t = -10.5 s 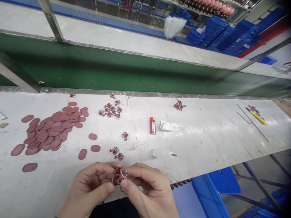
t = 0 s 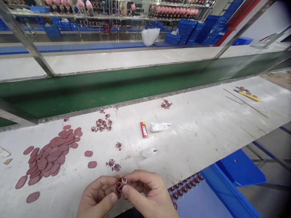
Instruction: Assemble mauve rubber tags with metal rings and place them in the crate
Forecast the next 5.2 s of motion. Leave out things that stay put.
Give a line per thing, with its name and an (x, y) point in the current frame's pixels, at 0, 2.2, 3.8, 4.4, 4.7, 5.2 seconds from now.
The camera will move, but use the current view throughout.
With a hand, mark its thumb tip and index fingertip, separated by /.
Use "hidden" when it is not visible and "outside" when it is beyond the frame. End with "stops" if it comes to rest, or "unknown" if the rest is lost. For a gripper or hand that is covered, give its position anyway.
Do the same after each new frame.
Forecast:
translucent glue bottle: (148, 152) (148, 152) (148, 152) (184, 169) (180, 171) (182, 177)
crumpled white tissue: (160, 127) (160, 127) (160, 127) (169, 129) (172, 142) (169, 149)
mauve oval rubber tag: (120, 185) outside hidden hidden hidden hidden
metal ring with mauve trim: (124, 181) (189, 217) hidden hidden hidden hidden
right hand: (120, 185)/(119, 184) (189, 217)/outside (153, 170)/(160, 157) (177, 164)/(176, 172) (173, 164)/(169, 174) (171, 171)/(171, 178)

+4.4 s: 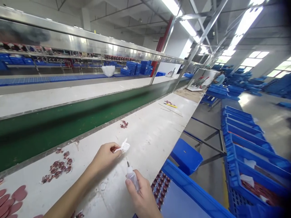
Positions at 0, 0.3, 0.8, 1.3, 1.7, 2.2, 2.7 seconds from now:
translucent glue bottle: (132, 179) (126, 184) (127, 189) (132, 193) (141, 204) (141, 205) (140, 207)
crumpled white tissue: (124, 147) (123, 159) (121, 166) (115, 166) (113, 153) (132, 175) (128, 180)
left hand: (123, 149)/(121, 150) (116, 158)/(118, 158) (112, 167)/(114, 173) (102, 164)/(102, 168) (106, 153)/(109, 157) (119, 174)/(123, 182) (126, 183)/(125, 185)
right hand: (127, 177)/(130, 185) (120, 180)/(122, 190) (119, 187)/(123, 194) (125, 195)/(131, 201) (133, 211)/(131, 199) (129, 212)/(128, 189) (127, 212)/(128, 196)

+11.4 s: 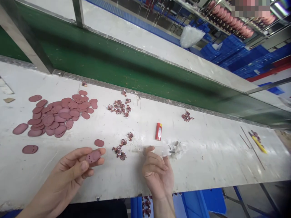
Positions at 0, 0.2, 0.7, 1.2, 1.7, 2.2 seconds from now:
mauve oval rubber tag: (93, 157) (90, 157) (96, 162) (110, 174) (116, 180) (117, 177)
metal ring with mauve trim: (122, 156) (122, 156) (124, 164) (125, 181) (124, 176) (125, 173)
left hand: (93, 158)/(89, 152) (91, 157)/(88, 151) (93, 161)/(93, 157) (109, 174)/(108, 167) (117, 182)/(112, 186) (115, 178)/(112, 190)
right hand: (167, 151)/(157, 149) (164, 164)/(147, 160) (127, 166)/(120, 163) (122, 184)/(123, 178) (119, 177)/(117, 176) (119, 178)/(120, 177)

